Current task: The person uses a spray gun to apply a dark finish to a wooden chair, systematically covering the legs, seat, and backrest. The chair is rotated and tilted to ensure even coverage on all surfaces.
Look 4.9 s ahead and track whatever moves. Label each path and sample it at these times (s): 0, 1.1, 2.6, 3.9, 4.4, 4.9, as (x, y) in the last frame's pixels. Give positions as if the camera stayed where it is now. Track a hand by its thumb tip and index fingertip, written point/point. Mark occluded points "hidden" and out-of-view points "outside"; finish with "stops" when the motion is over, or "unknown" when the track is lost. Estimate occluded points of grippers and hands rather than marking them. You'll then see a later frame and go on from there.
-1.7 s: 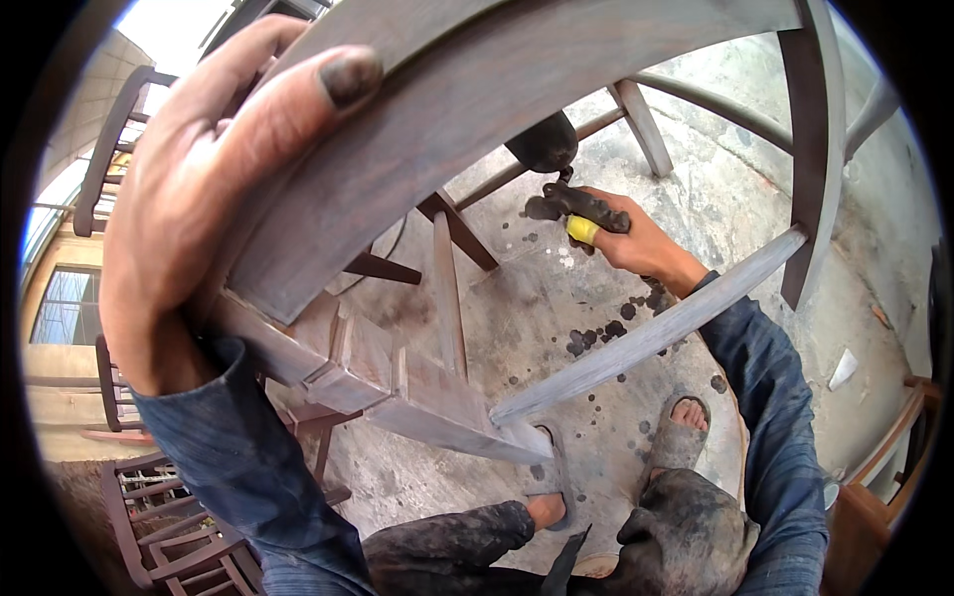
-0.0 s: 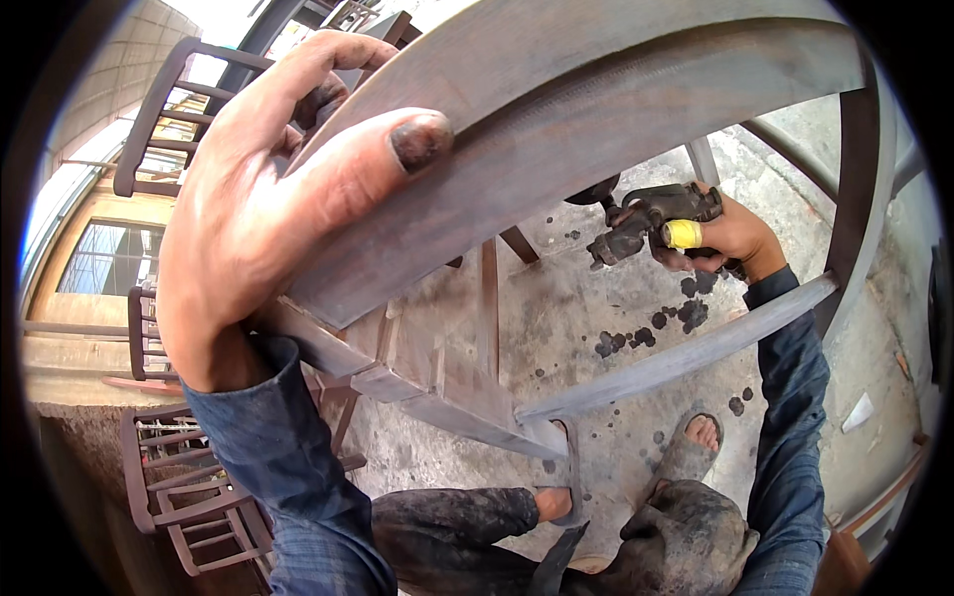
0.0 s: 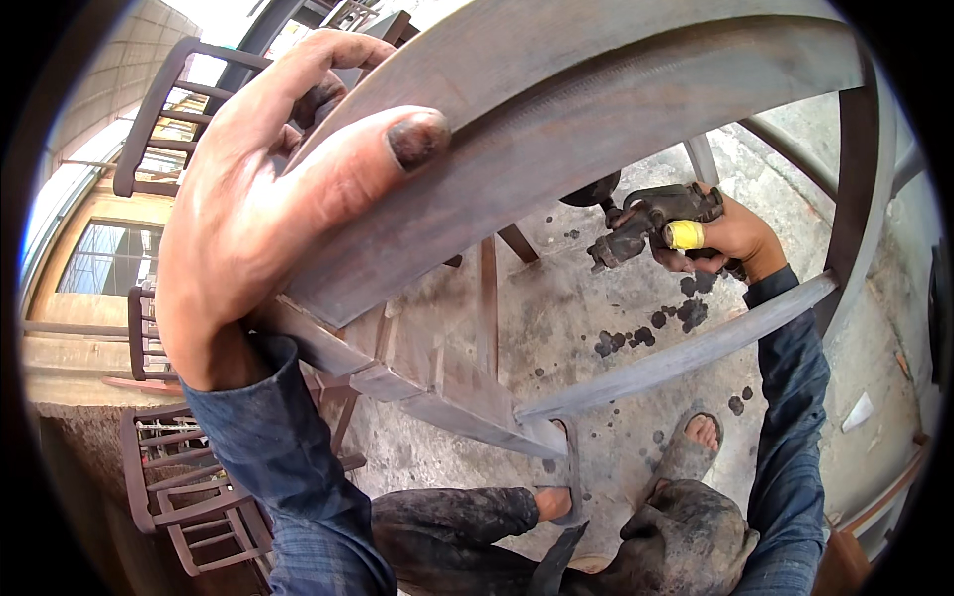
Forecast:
wooden slat-back chair: (522, 156) (527, 165) (535, 172) (601, 74) (589, 49) (576, 34)
spray gun with black cup: (641, 218) (624, 222) (611, 217) (716, 271) (768, 203) (767, 237)
left hand: (417, 120)/(383, 59) (390, 138)/(354, 49) (421, 146)/(369, 57) (375, 100)/(341, 65) (316, 125)/(255, 70) (297, 117)/(246, 65)
right hand: (667, 236)/(657, 234) (646, 246)/(638, 243) (621, 236)/(625, 249) (694, 296)/(708, 268) (748, 210)/(753, 189) (743, 249)/(746, 251)

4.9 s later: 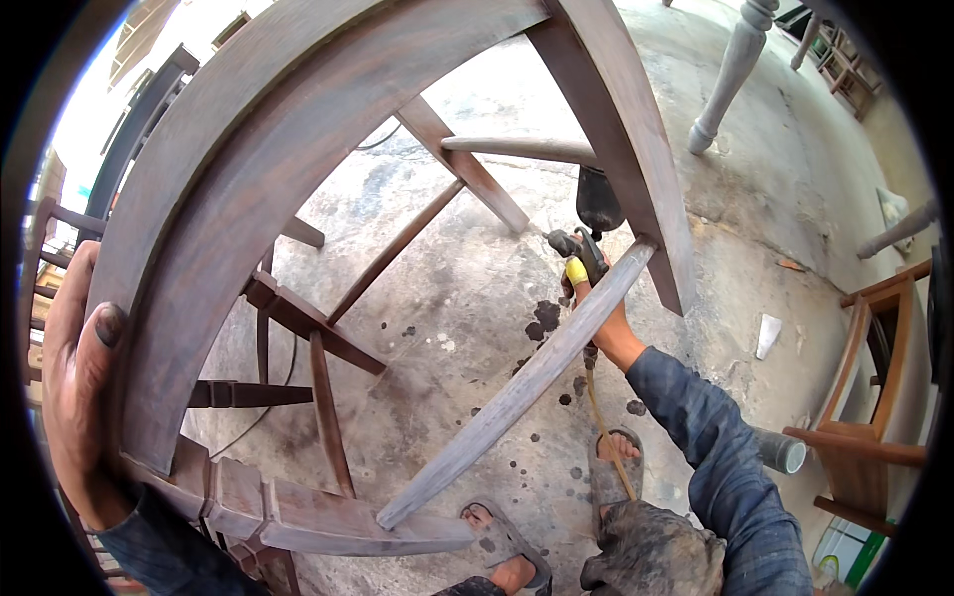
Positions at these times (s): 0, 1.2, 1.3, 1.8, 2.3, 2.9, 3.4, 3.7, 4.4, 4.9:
wooden slat-back chair: (320, 149) (316, 152) (318, 150) (331, 142) (325, 147) (321, 150) (303, 208) (352, 184) (377, 220) (341, 234)
spray gun with black cup: (587, 247) (591, 265) (594, 274) (602, 264) (573, 217) (595, 263) (617, 318) (626, 402) (715, 447) (775, 275)
left hand: (113, 320)/(78, 259) (118, 317)/(77, 256) (117, 315)/(77, 252) (125, 305)/(99, 244) (116, 321)/(97, 262) (147, 346)/(100, 251) (154, 348)/(140, 285) (202, 323)/(157, 288) (211, 416)/(155, 358) (188, 399)/(140, 370)
right hand: (568, 271)/(572, 271) (576, 292)/(572, 280) (581, 303)/(581, 287) (588, 286)/(590, 276) (558, 228)/(550, 240) (578, 284)/(575, 288) (602, 337)/(598, 327) (614, 426)/(611, 411) (697, 476)/(708, 443) (749, 310)/(744, 266)

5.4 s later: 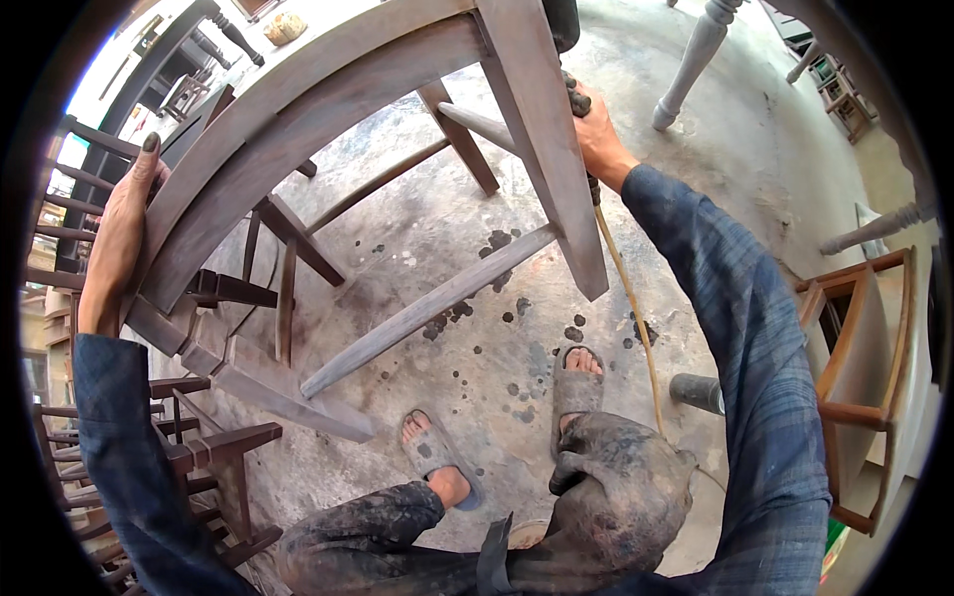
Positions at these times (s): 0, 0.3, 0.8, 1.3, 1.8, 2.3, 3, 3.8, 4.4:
wooden slat-back chair: (320, 119) (319, 116) (321, 116) (282, 123) (279, 127) (291, 129) (348, 91) (344, 94) (325, 107)
spray gun with black cup: (571, 89) (539, 89) (492, 91) (493, 89) (495, 88) (493, 72) (678, 93) hidden hidden
left hand: (146, 142)/(156, 196) (146, 147)/(154, 193) (147, 151)/(159, 188) (133, 179)/(128, 165) (133, 183)/(122, 168) (141, 158)/(153, 176) (177, 167)/(175, 185) (259, 225)/(218, 213) (271, 249)/(224, 228)
right hand: (539, 100)/(533, 86) (525, 98)/(522, 83) (525, 108)/(522, 92) (531, 81)/(533, 75) (535, 100)/(536, 92) (527, 90)/(528, 84) (659, 114)/(642, 90) unknown

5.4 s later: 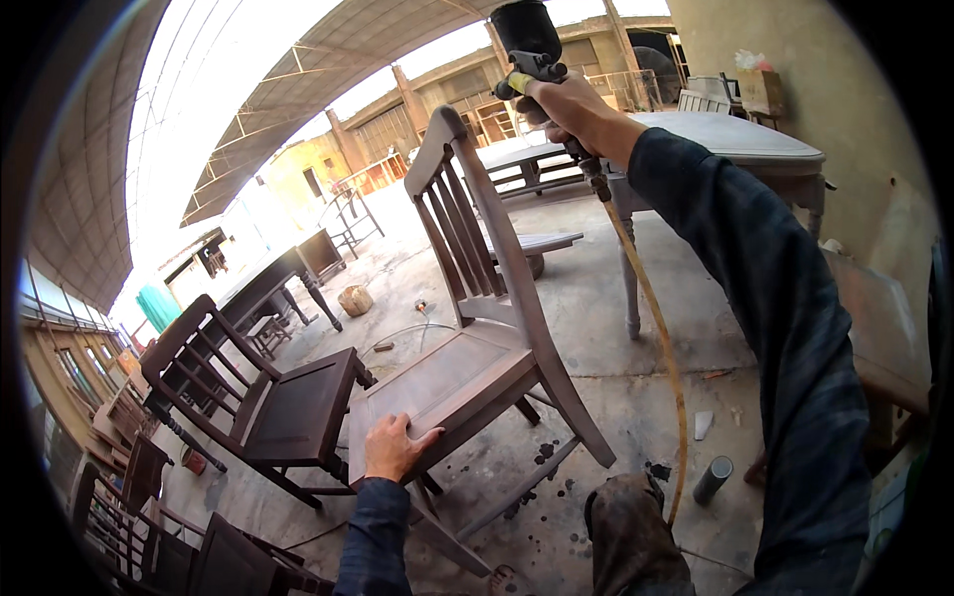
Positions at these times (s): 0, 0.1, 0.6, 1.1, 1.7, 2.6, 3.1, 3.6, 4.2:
spray gun with black cup: (534, 72) (543, 92) (593, 195) (622, 285) (566, 117) (606, 312) (588, 309) (559, 247) (559, 198)
right hand: (517, 83)/(516, 98) (526, 103)/(529, 119) (589, 217)/(586, 226) (618, 307)/(622, 316) (553, 130)/(553, 143) (602, 339)/(600, 336) (581, 335)/(580, 330) (550, 273)/(548, 268) (540, 220)/(549, 232)

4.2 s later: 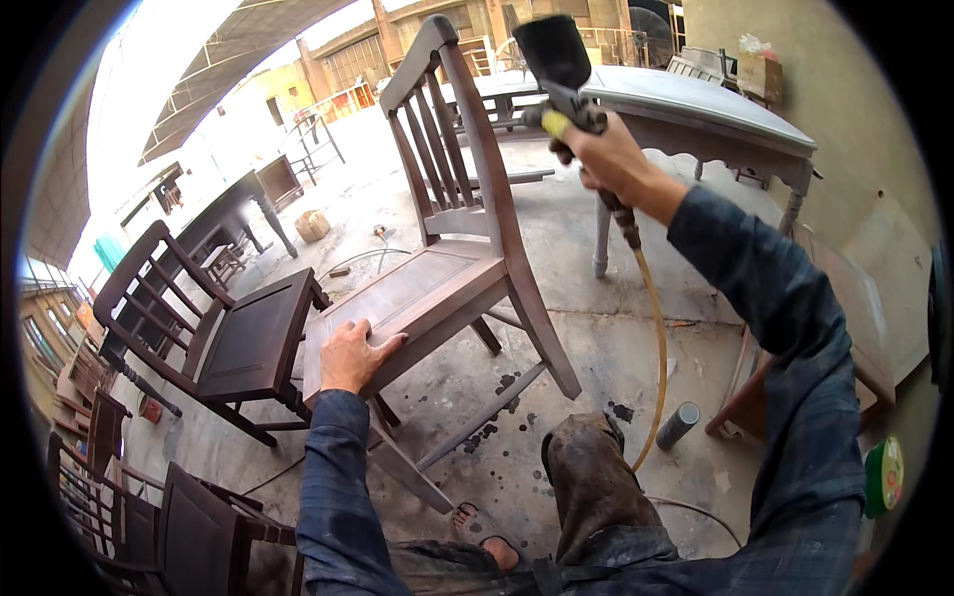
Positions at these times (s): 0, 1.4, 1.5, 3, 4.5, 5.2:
spray gun with black cup: (566, 104) (644, 385) (645, 382) (614, 296) (609, 278) (641, 383)
left hand: (402, 336)/(365, 334) (355, 312)/(336, 317) (356, 312)/(336, 317) (366, 319)/(343, 321) (376, 322)/(350, 324) (368, 364)/(352, 327)
right hand: (544, 123)/(549, 137) (642, 399)/(634, 388) (642, 397)/(635, 385) (609, 317)/(600, 300) (599, 310)/(593, 278) (638, 408)/(634, 391)

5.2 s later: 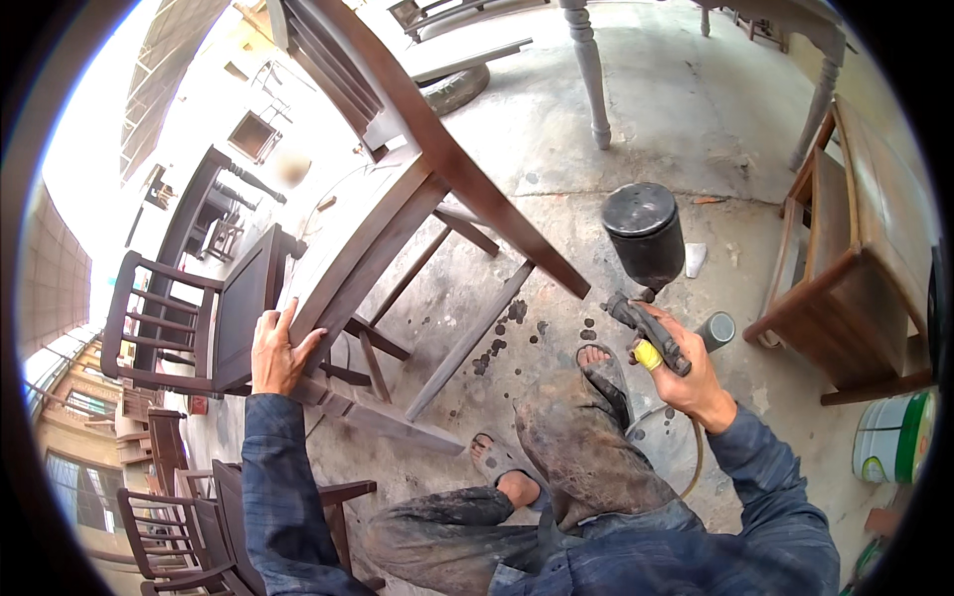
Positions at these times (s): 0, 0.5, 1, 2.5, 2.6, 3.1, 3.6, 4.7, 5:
wooden slat-back chair: (380, 221) (385, 211) (370, 220) (371, 220) (370, 217) (363, 221) (348, 236) (360, 231) (358, 237)
spray gun with black cup: (645, 313) (646, 252) (567, 222) (626, 279) (614, 258) (537, 264) (445, 393) (558, 255) (485, 361)
left hand: (318, 331)/(291, 297) (330, 335)/(305, 291) (254, 331)/(296, 323) (250, 325)/(294, 320) (248, 326)/(293, 321) (249, 324)/(297, 318) stops
right hand: (641, 350)/(637, 324) (633, 294)/(631, 247) (560, 265)/(543, 216) (623, 313)/(613, 272) (611, 297)/(600, 254) (530, 314)/(518, 263) (472, 442)/(437, 403) (550, 299)/(535, 248) (505, 414)/(483, 384)

